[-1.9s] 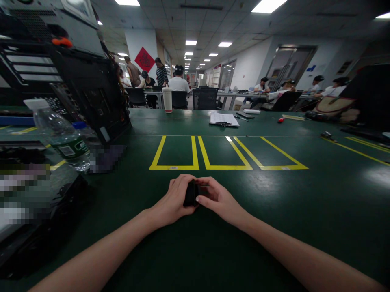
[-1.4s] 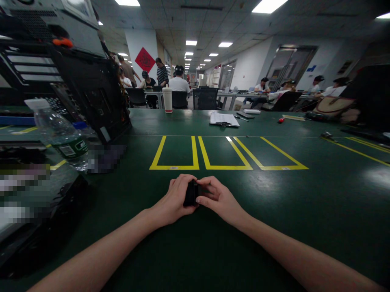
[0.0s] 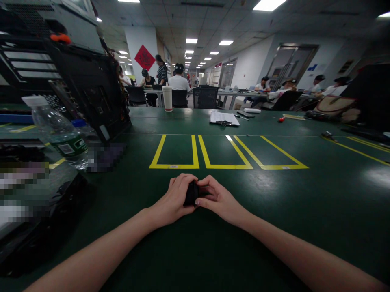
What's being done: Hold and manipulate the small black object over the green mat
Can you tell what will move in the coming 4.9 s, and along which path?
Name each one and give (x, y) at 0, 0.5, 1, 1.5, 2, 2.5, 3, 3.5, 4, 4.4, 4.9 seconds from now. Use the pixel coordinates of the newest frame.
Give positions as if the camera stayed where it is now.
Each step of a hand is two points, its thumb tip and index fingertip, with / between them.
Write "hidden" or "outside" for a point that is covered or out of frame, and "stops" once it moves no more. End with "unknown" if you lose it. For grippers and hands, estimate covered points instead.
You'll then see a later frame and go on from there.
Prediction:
right hand: (199, 203)/(199, 189) (199, 194)/(196, 189) (198, 194)/(196, 188) (199, 195)/(197, 189) (199, 196)/(197, 190) (198, 199)/(197, 189) (199, 198)/(197, 189) (198, 196)/(196, 188) stops

